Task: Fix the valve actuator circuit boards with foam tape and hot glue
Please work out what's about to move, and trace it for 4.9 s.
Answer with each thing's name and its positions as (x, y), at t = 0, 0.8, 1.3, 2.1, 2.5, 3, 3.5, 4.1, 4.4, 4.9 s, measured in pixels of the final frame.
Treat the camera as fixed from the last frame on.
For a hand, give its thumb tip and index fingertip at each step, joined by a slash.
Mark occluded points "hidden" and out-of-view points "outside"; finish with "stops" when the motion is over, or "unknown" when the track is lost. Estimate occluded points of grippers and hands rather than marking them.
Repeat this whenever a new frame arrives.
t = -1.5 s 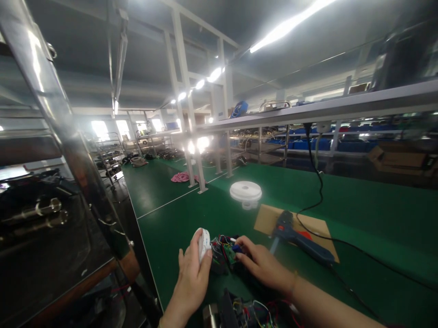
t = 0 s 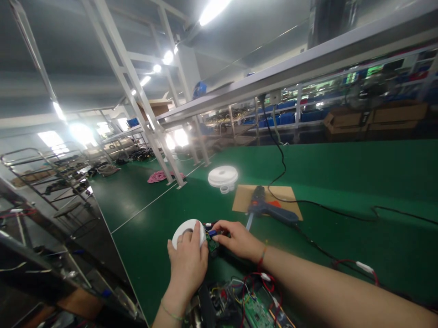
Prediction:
white foam tape roll: (188, 236) (194, 231) (174, 226) (155, 258) stops
blue cylindrical battery: (213, 232) (215, 229) (219, 225) (212, 226) (211, 245) (210, 251) (209, 251) (211, 253) stops
left hand: (200, 242)/(198, 223) (203, 242)/(202, 220) (188, 232)/(175, 217) (203, 254)/(199, 230) (209, 255)/(208, 228) (210, 256)/(209, 230) (211, 257)/(210, 239) (212, 259)/(213, 253) stops
right hand: (216, 239)/(212, 236) (215, 236)/(213, 235) (215, 228)/(217, 232) (216, 232)/(213, 232) (217, 246)/(213, 248) (215, 251)/(214, 252) (209, 250)/(216, 253) (217, 251)/(214, 252) (223, 252)/(217, 252) (224, 250)/(217, 251)

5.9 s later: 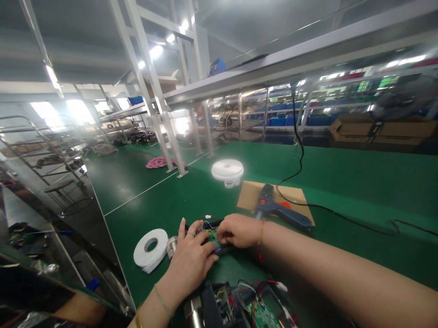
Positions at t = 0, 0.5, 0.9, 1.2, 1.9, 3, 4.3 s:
blue hot glue gun: (275, 206) (269, 202) (269, 201) (271, 202) (277, 208) (256, 222) (257, 222)
left hand: (216, 256)/(218, 252) (211, 237)/(210, 220) (213, 240)/(212, 226) (212, 240)/(210, 226) (221, 244)/(222, 242) (213, 242)/(220, 246) (213, 241)/(220, 246)
right hand: (226, 241)/(222, 244) (272, 210)/(274, 202) (271, 210)/(274, 204) unknown

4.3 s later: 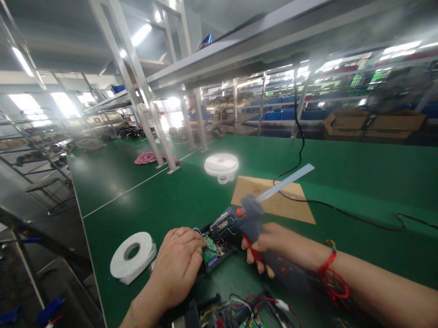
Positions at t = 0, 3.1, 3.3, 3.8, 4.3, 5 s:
blue hot glue gun: (252, 224) (377, 311) (351, 306) (344, 301) (344, 303) (349, 311)
left hand: (201, 247)/(210, 251) outside outside outside outside outside
right hand: (254, 247)/(247, 248) outside outside outside outside outside

